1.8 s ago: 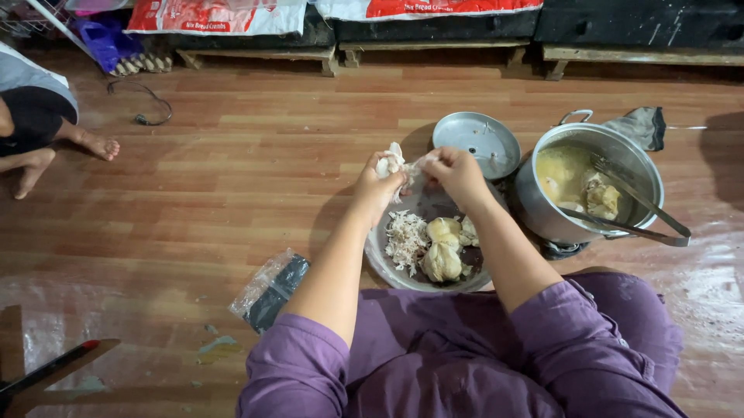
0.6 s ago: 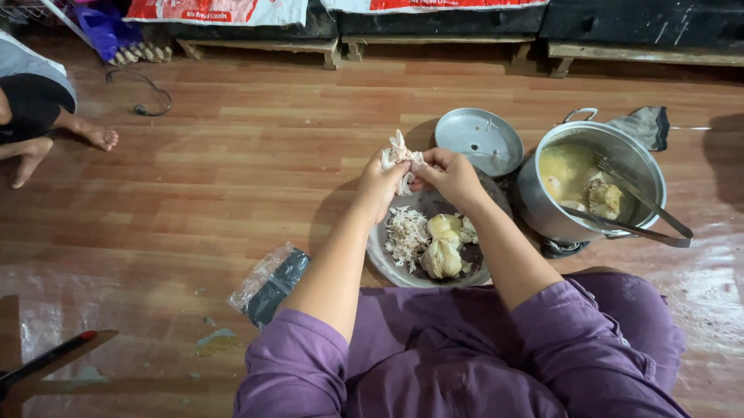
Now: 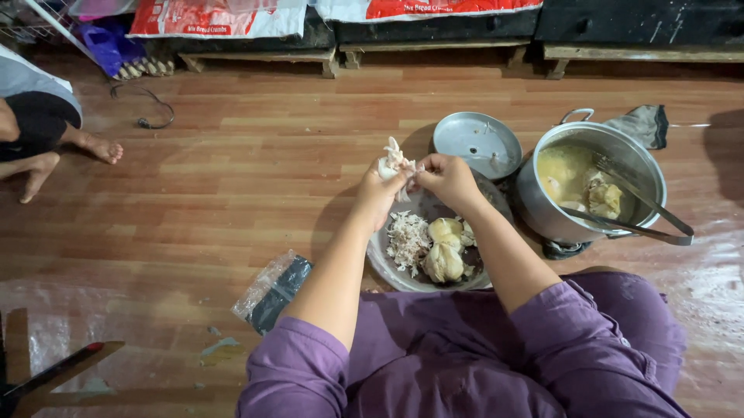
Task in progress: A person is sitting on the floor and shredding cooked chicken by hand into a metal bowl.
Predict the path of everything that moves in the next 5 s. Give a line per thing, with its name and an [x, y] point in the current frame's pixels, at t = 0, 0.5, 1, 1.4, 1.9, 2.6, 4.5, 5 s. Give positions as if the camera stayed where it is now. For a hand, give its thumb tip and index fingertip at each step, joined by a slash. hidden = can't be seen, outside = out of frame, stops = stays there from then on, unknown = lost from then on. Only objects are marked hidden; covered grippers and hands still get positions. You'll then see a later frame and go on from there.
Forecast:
left hand: [419, 173]/[407, 162] [407, 172]/[398, 161] [410, 175]/[390, 157] [408, 171]/[392, 160] [406, 176]/[391, 161] [408, 174]/[394, 156] [405, 169]/[399, 171] [408, 169]/[401, 170]
right hand: [416, 175]/[415, 176] [418, 171]/[415, 168] [418, 170]/[414, 170] [421, 169]/[416, 173] [431, 162]/[420, 160] [430, 161]/[422, 162] unknown

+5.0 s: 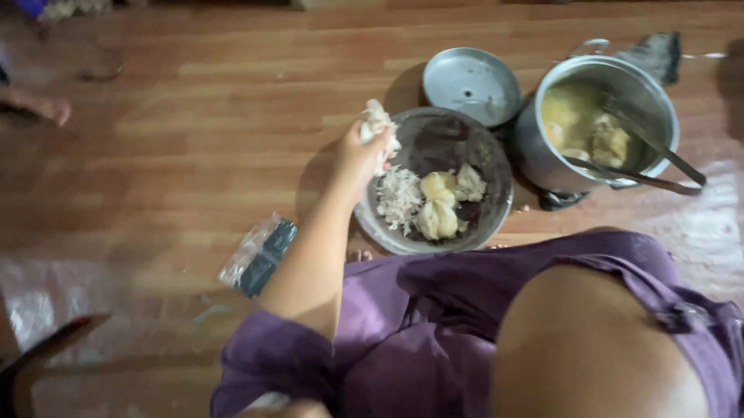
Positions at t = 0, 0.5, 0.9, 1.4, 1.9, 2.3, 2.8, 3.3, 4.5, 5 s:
piece of cooked white chicken: [378, 128] [380, 135] [394, 141] [385, 141] [379, 142] [386, 141] [384, 136] [392, 140] [391, 135] [385, 135]
left hand: [394, 130]/[386, 130] [388, 136]/[390, 135] [406, 144]/[391, 129] [396, 146]/[389, 142] [396, 145]/[388, 139] [394, 140]/[387, 131] [393, 140]/[386, 131] [406, 140]/[398, 135] [399, 137]/[398, 139] [393, 143]/[391, 132]
right hand: [379, 274]/[284, 223] [426, 185]/[422, 129] [419, 144]/[417, 138] [413, 143]/[413, 140] [405, 156]/[405, 149] [404, 155]/[397, 146] [415, 140]/[412, 140] [414, 149]/[408, 142] [408, 149]/[402, 142] [401, 143]/[402, 143]

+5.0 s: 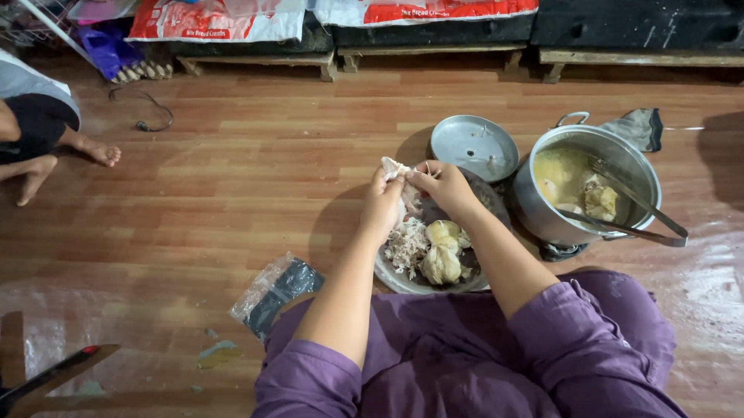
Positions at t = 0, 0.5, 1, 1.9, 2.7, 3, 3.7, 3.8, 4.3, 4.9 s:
left hand: [403, 179]/[402, 171] [399, 181]/[400, 178] [398, 181]/[399, 173] [398, 179]/[400, 178] [400, 183]/[397, 180] [399, 181]/[398, 180] [388, 174]/[390, 174] [394, 175]/[393, 175] [396, 178]/[394, 177] [400, 179]/[399, 182]
right hand: [410, 180]/[411, 181] [409, 180]/[412, 182] [403, 178]/[400, 181] [406, 184]/[397, 172] [406, 177]/[399, 169] [409, 178]/[405, 165] [418, 171]/[409, 167] [406, 181]/[400, 177] [403, 180]/[398, 165] [404, 176]/[403, 178]

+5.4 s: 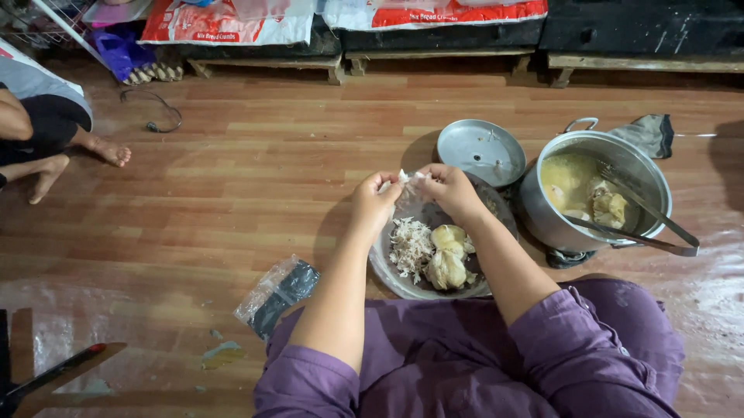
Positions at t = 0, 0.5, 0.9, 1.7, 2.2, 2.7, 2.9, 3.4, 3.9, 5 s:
piece of cooked white chicken: [405, 180] [391, 184] [382, 187] [395, 192] [394, 193] [397, 183] [396, 190] [400, 188] stops
left hand: [406, 186]/[403, 182] [400, 185]/[388, 174] [391, 186]/[380, 178] [399, 191]/[397, 176] [402, 187]/[394, 175] [407, 186]/[397, 170] [413, 195]/[406, 182] [410, 187]/[407, 178] [405, 176]/[398, 173] [410, 186]/[402, 185]
right hand: [417, 180]/[413, 180] [426, 172]/[421, 173] [425, 176]/[421, 175] [405, 198]/[404, 186] [430, 169]/[425, 160] [412, 187]/[407, 171] [413, 191]/[408, 181] [429, 173]/[420, 157] [417, 187]/[414, 183] [410, 194]/[410, 185]

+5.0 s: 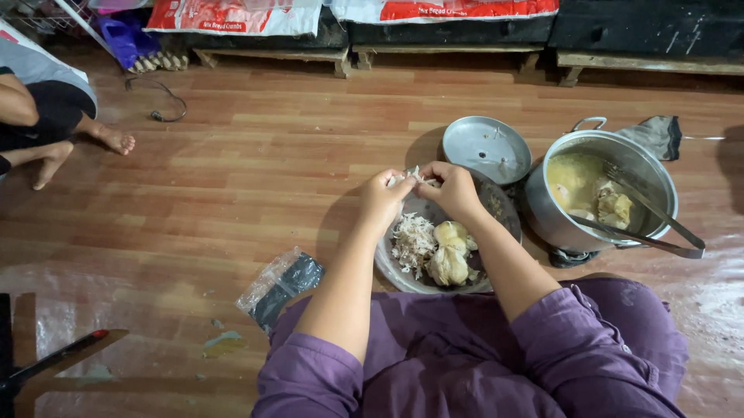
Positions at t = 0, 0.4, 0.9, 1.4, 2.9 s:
piece of cooked white chicken: [405, 180] [407, 177] [402, 196] [410, 175] [413, 172]
left hand: [416, 182]/[408, 180] [410, 176]/[408, 175] [391, 178]/[395, 186] [410, 177]/[405, 180] [403, 165]/[408, 173]
right hand: [416, 190]/[416, 181] [419, 178]/[413, 176] [430, 178]/[422, 177] [413, 191]/[416, 179] [417, 178]/[415, 165]

